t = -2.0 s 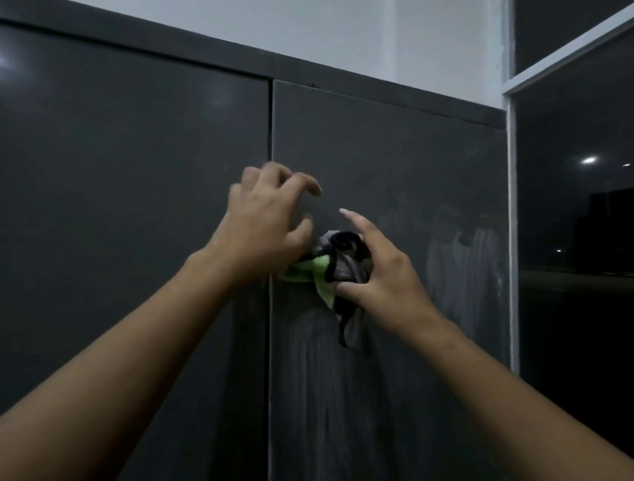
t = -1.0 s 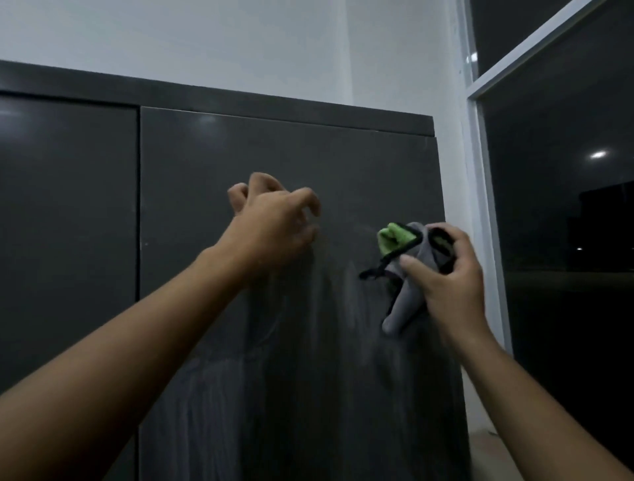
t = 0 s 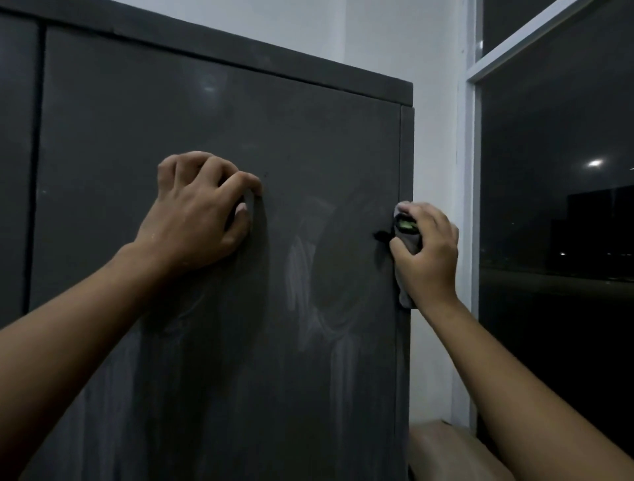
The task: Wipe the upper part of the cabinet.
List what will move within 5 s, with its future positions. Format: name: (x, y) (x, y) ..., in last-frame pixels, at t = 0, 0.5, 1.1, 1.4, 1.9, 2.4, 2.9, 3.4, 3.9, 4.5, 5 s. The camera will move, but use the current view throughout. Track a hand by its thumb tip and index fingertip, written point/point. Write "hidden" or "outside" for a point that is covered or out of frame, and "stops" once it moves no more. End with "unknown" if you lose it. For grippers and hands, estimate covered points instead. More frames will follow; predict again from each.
grey and green cleaning cloth: (405, 238) (392, 280) (323, 339) (363, 220) (323, 286) (264, 251) (319, 168) (187, 294) (192, 210) (240, 231) (69, 306)
left hand: (245, 208)/(253, 184) (246, 208)/(252, 182) (245, 208)/(251, 183) (244, 206)/(250, 184) (243, 208)/(250, 186) (220, 196)/(228, 163) (147, 190)/(163, 153) (122, 183)/(138, 155) (112, 185)/(134, 152) (35, 241)/(70, 194) outside/(28, 187)
right hand: (398, 239)/(400, 208) (385, 281)/(378, 256) (328, 352)/(312, 345) (361, 196)/(368, 171) (324, 294)/(310, 284) (265, 261)/(246, 226) (312, 147)/(324, 111) (186, 311)/(174, 298) (188, 215)/(179, 180) (235, 205)/(238, 172) (84, 307)/(53, 296)

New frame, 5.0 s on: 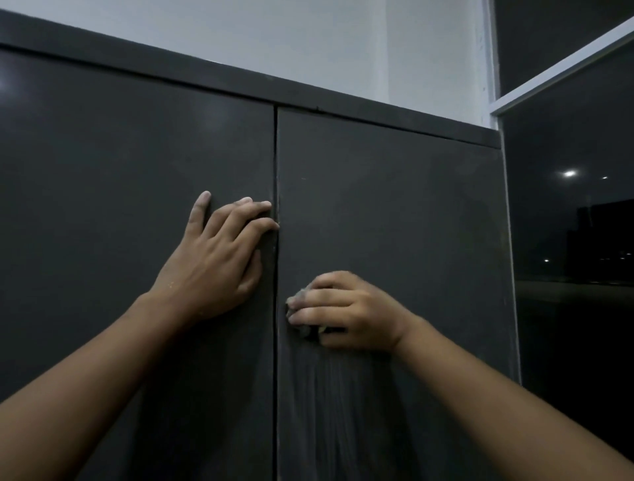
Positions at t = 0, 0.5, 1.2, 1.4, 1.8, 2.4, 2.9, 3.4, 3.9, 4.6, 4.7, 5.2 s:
grey and green cleaning cloth: (305, 315) (270, 251) (232, 289) (269, 231) (156, 287) (162, 220) outside outside outside outside outside outside
left hand: (258, 256)/(268, 226) (233, 252)/(245, 195) (178, 269)/(183, 234) (115, 256)/(130, 220) (99, 273)/(113, 233) outside/(5, 247) outside outside outside outside outside outside
right hand: (313, 316)/(295, 308) (270, 259)/(257, 236) (240, 295)/(218, 287) (267, 219)/(245, 203) (157, 296)/(129, 279) (163, 187)/(153, 153) (28, 408)/outside outside outside outside outside outside

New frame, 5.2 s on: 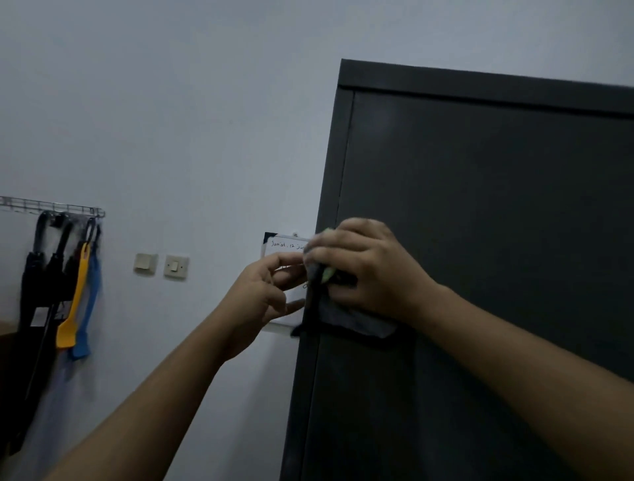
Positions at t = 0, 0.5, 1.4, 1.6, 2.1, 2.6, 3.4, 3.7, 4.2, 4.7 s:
grey and green cleaning cloth: (337, 296) (337, 185) (332, 405) outside outside outside outside (449, 451) outside outside
left hand: (279, 308)/(308, 265) (312, 292)/(316, 236) (292, 370)/(303, 338) (294, 385)/(300, 348) (294, 400)/(298, 366) (291, 404)/(298, 373) (294, 379)/(294, 351) (338, 367)/(296, 328) (342, 373)/(297, 333) (306, 384)/(294, 336)
right hand: (329, 280)/(308, 254) (342, 158)/(329, 133) (337, 368)/(326, 344) outside/(285, 468) outside (307, 463)/(306, 424) outside (463, 406)/(436, 388) outside outside

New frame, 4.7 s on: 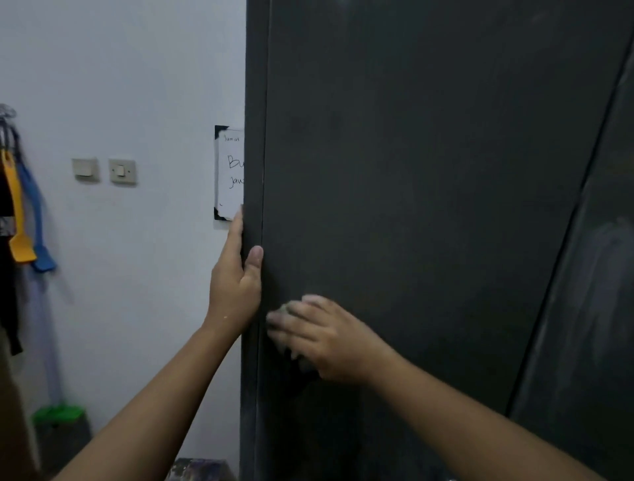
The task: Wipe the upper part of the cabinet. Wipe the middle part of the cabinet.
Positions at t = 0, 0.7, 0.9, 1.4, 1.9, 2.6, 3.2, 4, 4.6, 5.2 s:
grey and green cleaning cloth: (297, 345) (317, 274) (361, 274) (444, 255) (571, 211) (619, 201) (574, 301) outside outside outside
left hand: (255, 247)/(239, 205) (311, 258)/(304, 226) (382, 269)/(375, 240) (469, 261)/(468, 221) (605, 220)/(605, 190) outside/(623, 162) (609, 313)/outside outside outside outside
right hand: (304, 346)/(274, 326) (331, 296)/(313, 249) (375, 267)/(371, 238) (542, 258)/(523, 254) outside outside outside outside outside outside

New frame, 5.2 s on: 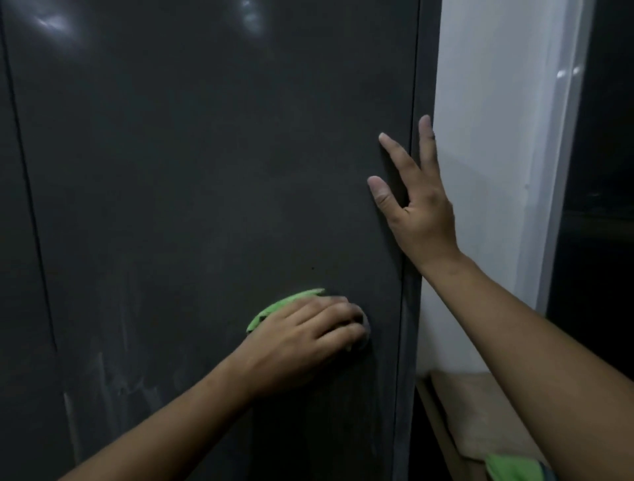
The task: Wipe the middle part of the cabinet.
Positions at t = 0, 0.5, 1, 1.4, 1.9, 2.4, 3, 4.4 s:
grey and green cleaning cloth: (309, 317) (341, 215) (362, 369) (409, 265) (404, 366) (413, 329) (374, 412) (412, 405)
left hand: (340, 346)/(362, 322) (370, 219)/(351, 177) (395, 396)/(416, 366) (423, 262)/(419, 228) (421, 375)/(430, 337) (422, 315)/(421, 300) (316, 353)/(333, 345) (339, 363)/(350, 335)
right hand: (374, 176)/(386, 133) (403, 236)/(424, 185) (429, 279)/(422, 246) (449, 284)/(430, 263) (458, 342)/(445, 316) (371, 359)/(436, 279) (376, 414)/(357, 415) (397, 415)/(390, 386)

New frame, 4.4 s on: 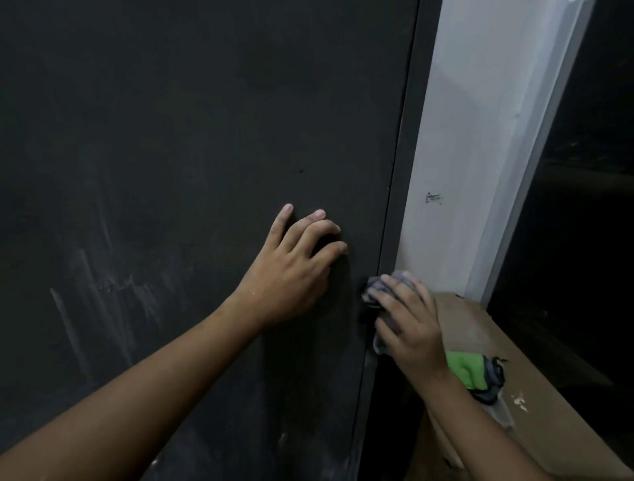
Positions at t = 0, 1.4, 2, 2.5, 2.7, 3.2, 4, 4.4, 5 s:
grey and green cleaning cloth: (386, 303) (227, 283) (137, 278) (46, 181) (101, 266) (49, 207) (155, 332) (155, 338) (163, 364)
left hand: (324, 265)/(335, 241) (64, 211)/(89, 182) (18, 183)/(38, 156) (2, 183)/(13, 147) outside/(0, 144) outside (5, 214)/(36, 182) (24, 223)/(45, 189) (23, 281)/(46, 223)
right hand: (373, 310)/(368, 289) (235, 287)/(217, 267) (149, 286)/(119, 272) (45, 193)/(32, 159) (95, 280)/(70, 265) (55, 221)/(28, 196) (123, 345)/(110, 342) (116, 357)/(98, 350) (106, 400)/(89, 394)

